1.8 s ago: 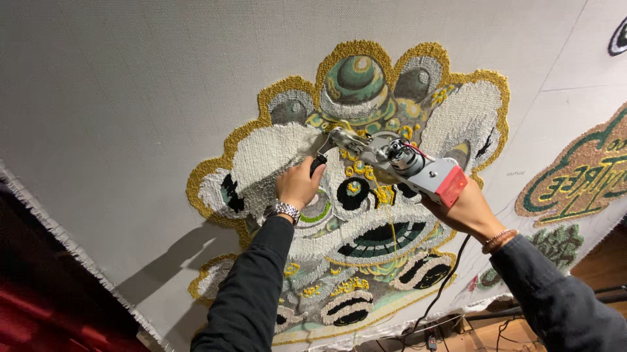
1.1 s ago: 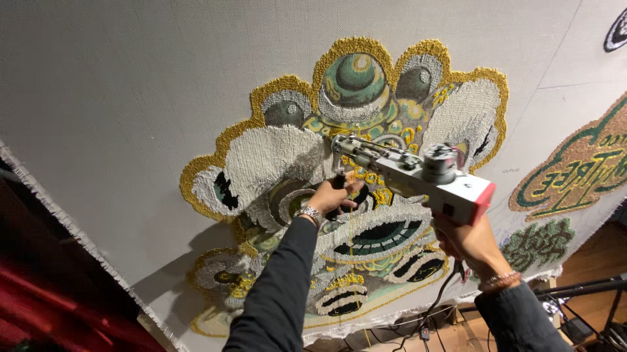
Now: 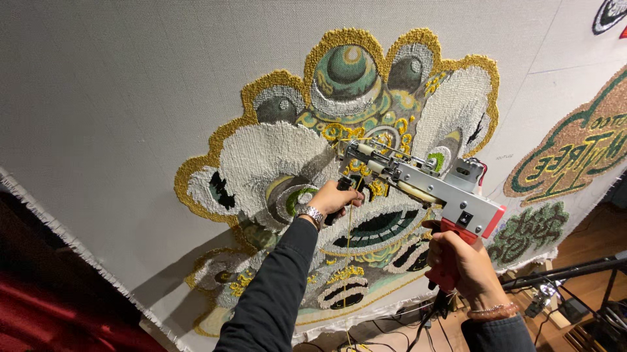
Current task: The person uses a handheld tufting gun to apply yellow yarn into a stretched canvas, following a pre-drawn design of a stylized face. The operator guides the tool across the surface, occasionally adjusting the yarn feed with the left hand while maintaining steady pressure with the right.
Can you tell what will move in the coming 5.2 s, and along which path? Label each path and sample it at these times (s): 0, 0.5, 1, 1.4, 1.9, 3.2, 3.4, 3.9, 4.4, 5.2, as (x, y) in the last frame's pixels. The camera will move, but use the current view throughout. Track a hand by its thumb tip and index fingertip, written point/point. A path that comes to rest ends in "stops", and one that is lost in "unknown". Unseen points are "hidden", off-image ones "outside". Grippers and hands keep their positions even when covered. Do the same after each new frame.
silver and red tufting gun: (431, 189) (418, 177) (411, 170) (414, 170) (409, 169) (396, 174) (394, 175) (392, 175) (390, 178) (450, 198)
yellow yarn strand: (350, 240) (344, 242) (328, 237) (331, 237) hidden hidden (382, 226) (375, 225) (368, 223) (380, 234)
left hand: (358, 195)/(358, 198) (347, 182)/(344, 184) (335, 184)/(330, 187) (334, 186)/(326, 190) (334, 166)/(325, 170) (334, 159)/(321, 164) (333, 158)/(321, 165) (334, 157)/(327, 166) (331, 158)/(327, 163) (380, 181)/(385, 184)
right hand: (439, 234)/(439, 239) (419, 217)/(410, 214) (405, 209)/(392, 203) (409, 210)/(395, 204) (402, 206)/(390, 205) (390, 212)/(392, 215) (392, 215)/(392, 210) (396, 218)/(400, 202) (405, 222)/(414, 217) (451, 249)/(442, 223)

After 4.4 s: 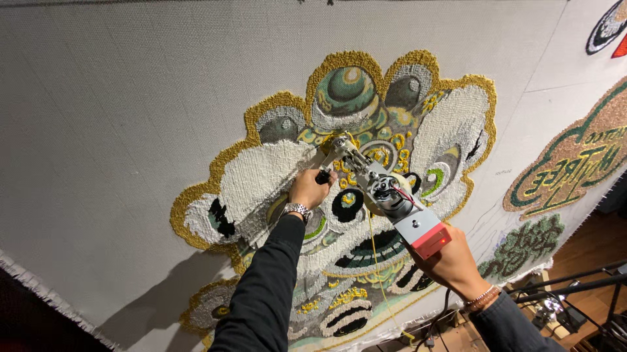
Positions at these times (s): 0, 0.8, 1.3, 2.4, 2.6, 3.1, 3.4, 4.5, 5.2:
silver and red tufting gun: (394, 198) (456, 217) (460, 223) (441, 208) (430, 194) (411, 177) (413, 167) stops
yellow yarn strand: (373, 244) (387, 256) (370, 268) (366, 272) (365, 265) (362, 251) (359, 240) hidden (376, 241)
left hand: (333, 179)/(328, 184) (384, 202)/(389, 204) (384, 212)/(382, 218) (374, 212)/(373, 218) (371, 204)/(367, 211) (349, 191)/(341, 195) (348, 186)/(342, 191) (343, 183)/(337, 190) (337, 186)/(330, 190)
right hand: (413, 244)/(422, 239) (462, 270)/(449, 243) (472, 280)/(450, 258) (462, 259)/(443, 247) (452, 246)/(445, 232) (456, 197)/(447, 169) (461, 183)/(447, 150) (454, 180)/(443, 158) (444, 188)/(444, 176)

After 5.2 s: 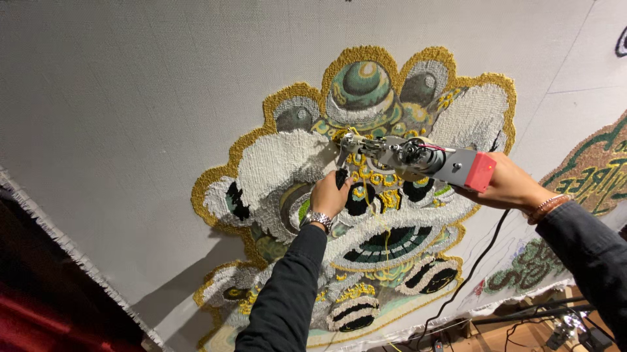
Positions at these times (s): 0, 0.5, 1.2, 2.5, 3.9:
silver and red tufting gun: (425, 159) (427, 162) (474, 178) (353, 242) (343, 245)
yellow yarn strand: (385, 235) (395, 237) (401, 246) (274, 243) (256, 255)
left hand: (350, 177)/(342, 182) (350, 180)/(341, 183) (400, 196)/(406, 200) (308, 267)/(310, 266) (298, 279)/(298, 275)
right hand: (457, 185)/(459, 173) (455, 193)/(460, 178) (507, 222)/(499, 209) (353, 164)/(357, 162) (370, 178)/(375, 176)

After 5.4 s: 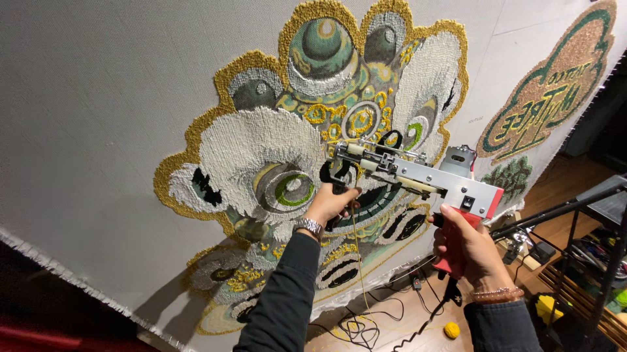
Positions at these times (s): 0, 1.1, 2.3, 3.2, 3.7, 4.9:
silver and red tufting gun: (426, 180) (412, 159) (385, 152) (448, 163) (448, 165) (460, 181)
yellow yarn strand: (358, 249) (345, 218) hidden (380, 206) (387, 207) (406, 230)
left hand: (358, 192)/(355, 196) (348, 166)/(345, 172) (325, 147)/(310, 155) (379, 160)/(380, 162) (370, 159)/(366, 148) (362, 188)/(343, 173)
right hand: (447, 208)/(442, 211) (431, 188)/(424, 195) (378, 184)/(377, 192) (461, 206)/(455, 208) (457, 208)/(449, 214) (485, 225)/(474, 218)

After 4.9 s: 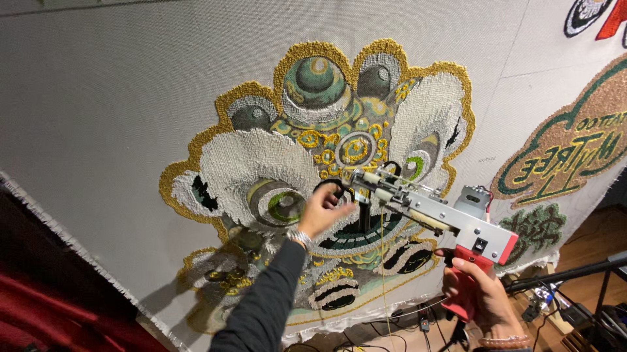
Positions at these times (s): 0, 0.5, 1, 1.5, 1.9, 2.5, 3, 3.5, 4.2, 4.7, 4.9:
silver and red tufting gun: (441, 214) (410, 233) (413, 225) (389, 209) (349, 202) (319, 221) (337, 239) (353, 240) (415, 252) (427, 253) (431, 250)
yellow yarn strand: (383, 254) (360, 284) (368, 278) (364, 266) (386, 283) (458, 316) (510, 234) (378, 287) (351, 311) (367, 309) (365, 301)
left hand: (351, 209)/(338, 193) (360, 243)/(359, 243) (360, 244)/(361, 245) (357, 237)/(364, 240) (314, 236)/(319, 235) (294, 255)/(299, 254) (315, 258)/(319, 260) (318, 256)/(326, 260) (355, 266)/(359, 264) (368, 270)/(361, 281) (372, 264)/(366, 265)
right hand: (458, 261)/(452, 254) (450, 271)/(446, 274) (450, 260)/(441, 255) (377, 286)/(370, 259) (449, 329)/(454, 322) outside/(613, 254) (580, 177)/(562, 171) (476, 267)/(469, 249) (452, 279)/(443, 280) (466, 281)/(452, 283) (468, 282)/(450, 287)

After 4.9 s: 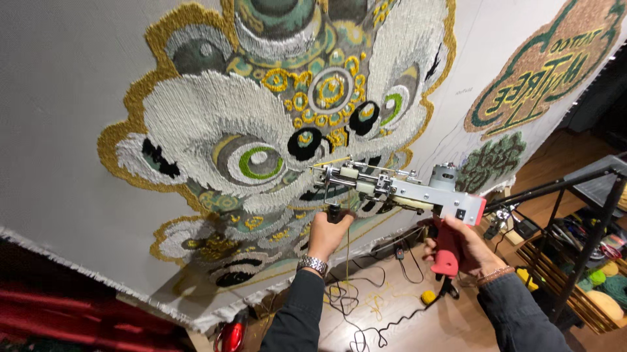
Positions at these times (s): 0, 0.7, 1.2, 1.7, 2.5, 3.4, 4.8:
silver and red tufting gun: (409, 193) (439, 117) (432, 109) (422, 107) (382, 103) (368, 95) (424, 94)
yellow yarn strand: (348, 249) (373, 181) (369, 173) (357, 167) (345, 158) (328, 158) (352, 155)
left hand: (352, 213)/(346, 215) (359, 127)/(344, 132) (352, 123)/(343, 123) (346, 115)/(337, 123) (315, 93)/(302, 94) (316, 88)/(307, 95) (352, 111)/(356, 112)
right hand: (446, 219)/(428, 226) (449, 164)/(454, 172) (438, 158)/(439, 162) (426, 151)/(429, 157) (375, 141)/(376, 143) (396, 134)/(399, 118) (448, 133)/(455, 101)

